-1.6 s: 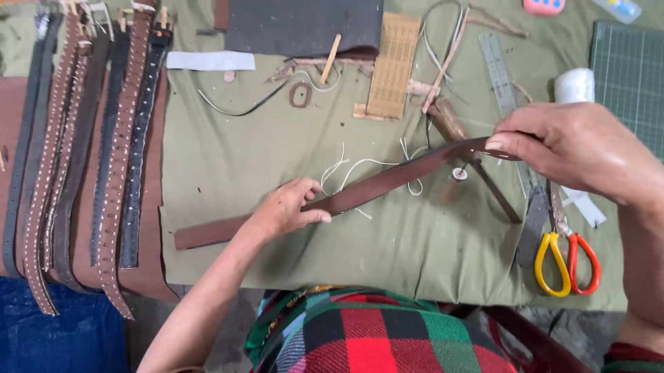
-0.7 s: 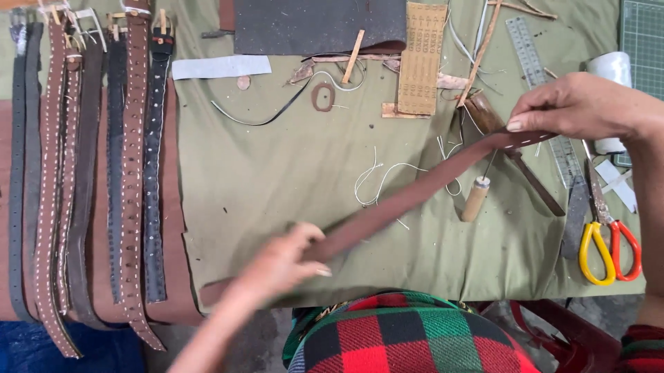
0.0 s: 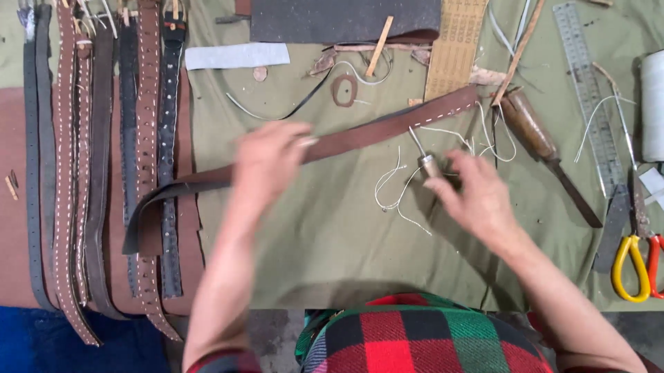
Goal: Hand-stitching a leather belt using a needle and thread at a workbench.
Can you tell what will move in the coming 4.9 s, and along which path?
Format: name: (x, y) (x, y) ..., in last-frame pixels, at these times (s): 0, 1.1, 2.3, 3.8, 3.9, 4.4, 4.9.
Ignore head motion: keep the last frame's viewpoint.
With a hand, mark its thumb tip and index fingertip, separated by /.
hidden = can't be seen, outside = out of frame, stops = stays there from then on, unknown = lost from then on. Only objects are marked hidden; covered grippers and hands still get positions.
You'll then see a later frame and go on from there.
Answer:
brown leather belt strap, partly stitched: (316, 148) (317, 156) (317, 150) (314, 169) stops
stitching awl with pale wooden handle: (431, 167) (441, 181) (438, 157) (447, 194) (449, 192) (447, 195) (442, 197)
left hand: (310, 141)/(312, 128) (406, 145)/(414, 133) (408, 119)/(418, 108) (424, 139)/(433, 132) (424, 141)/(432, 135) (423, 139)/(429, 135) (423, 136)/(430, 133)
right hand: (428, 183)/(448, 156) (441, 186)/(442, 165) (440, 155)/(436, 138) (435, 195)/(448, 179) (438, 193)/(450, 177) (436, 194)/(447, 179) (433, 197)/(441, 182)

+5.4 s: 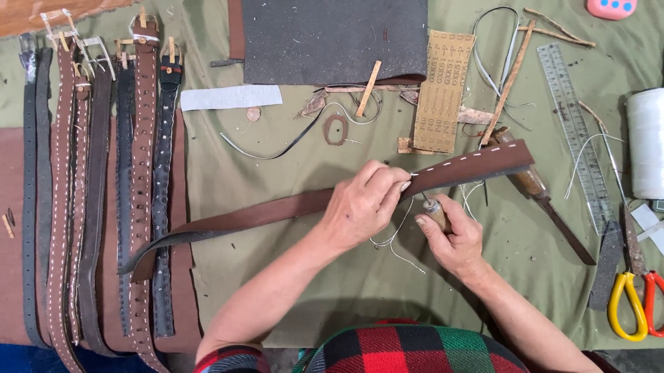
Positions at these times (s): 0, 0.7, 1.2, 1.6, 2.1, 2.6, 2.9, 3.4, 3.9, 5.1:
stitching awl with pale wooden handle: (434, 211) (432, 211) (430, 225) (441, 236) (436, 232) (435, 219) (437, 217) (441, 223) (434, 223) (477, 214)
left hand: (400, 183)/(407, 179) (418, 195)/(406, 177) (402, 177)/(392, 184) (411, 185)/(401, 192) (401, 179)/(393, 164) (403, 182)/(413, 172) (397, 181)/(410, 170) (400, 183)/(413, 173) (399, 182)/(412, 171) (387, 178)/(390, 155)
right hand: (423, 217)/(430, 202) (420, 215)/(428, 203) (440, 225)/(412, 226) (429, 246)/(431, 226) (445, 220)/(418, 230) (442, 216)/(426, 218) (429, 227)/(437, 207) (431, 233)/(443, 211) (441, 217)/(425, 228) (398, 168)/(394, 165)

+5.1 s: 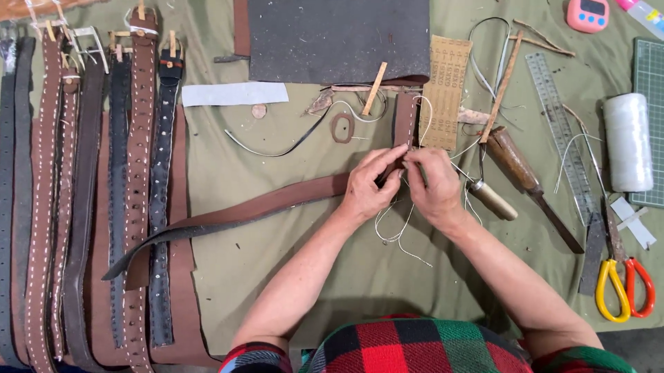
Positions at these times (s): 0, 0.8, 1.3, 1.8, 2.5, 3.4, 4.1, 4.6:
right hand: (410, 159)/(407, 156) (430, 147)/(437, 138) (418, 161)/(410, 157) (416, 167)/(426, 153) (421, 161)/(421, 158) (429, 159)/(440, 148) (430, 152)/(442, 141) (422, 151)/(433, 142)

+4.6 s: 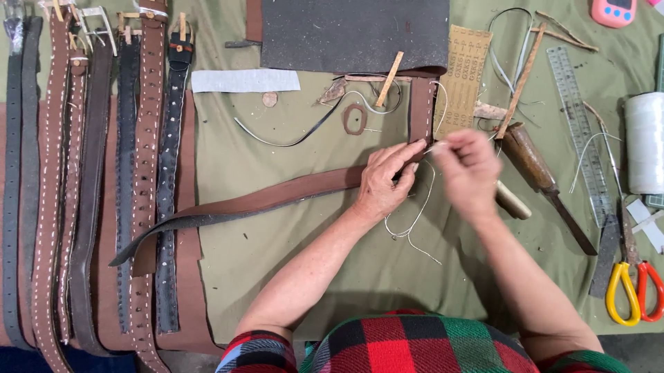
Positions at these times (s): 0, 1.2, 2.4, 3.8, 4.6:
right hand: (438, 146)/(450, 137) (428, 157)/(426, 149) (436, 157)/(440, 158) (431, 158)/(427, 169) (442, 157)/(454, 151)

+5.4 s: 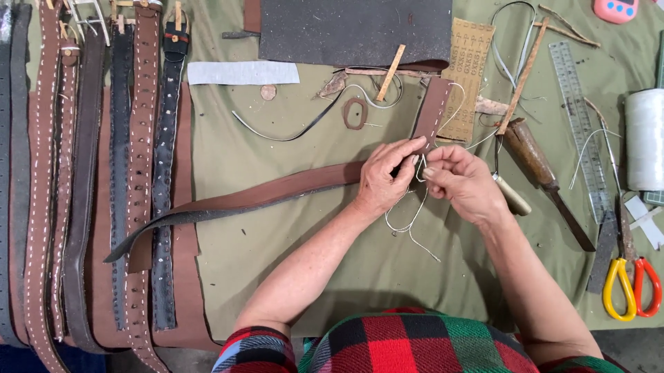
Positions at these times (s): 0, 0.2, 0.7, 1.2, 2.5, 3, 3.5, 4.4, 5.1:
brown leather belt strap, partly stitched: (322, 177) (322, 178) (322, 177) (322, 178) (322, 179) (320, 189) (321, 192) (317, 182) (317, 182)
left hand: (414, 155)/(423, 139) (413, 154)/(423, 138) (415, 154)/(426, 139) (415, 154)/(425, 137) (412, 156)/(426, 142) (413, 165)/(426, 154) (414, 166)/(422, 151) (412, 160)/(411, 154) (411, 160)/(412, 155)
right hand: (427, 172)/(430, 157) (430, 170)/(429, 162) (434, 175)/(428, 171) (449, 153)/(447, 147) (432, 168)/(437, 151) (445, 169)/(437, 168) (420, 182)/(419, 184) (411, 174)/(414, 184) (411, 172)/(413, 183)

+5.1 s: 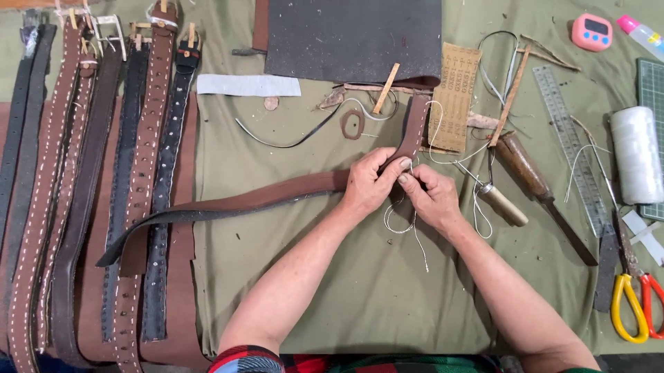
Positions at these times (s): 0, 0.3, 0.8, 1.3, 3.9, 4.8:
brown leather belt strap, partly stitched: (313, 183) (315, 181) (320, 172) (314, 171) (338, 179) (340, 257)
white stitching thread: (413, 220) (415, 213) (418, 210) (413, 208) (418, 213) (441, 240)
right hand: (404, 174)/(407, 186) (409, 168)/(408, 184) (418, 166)/(415, 183) (417, 162)/(414, 179) (423, 174)/(428, 163) (575, 291)/(570, 293)

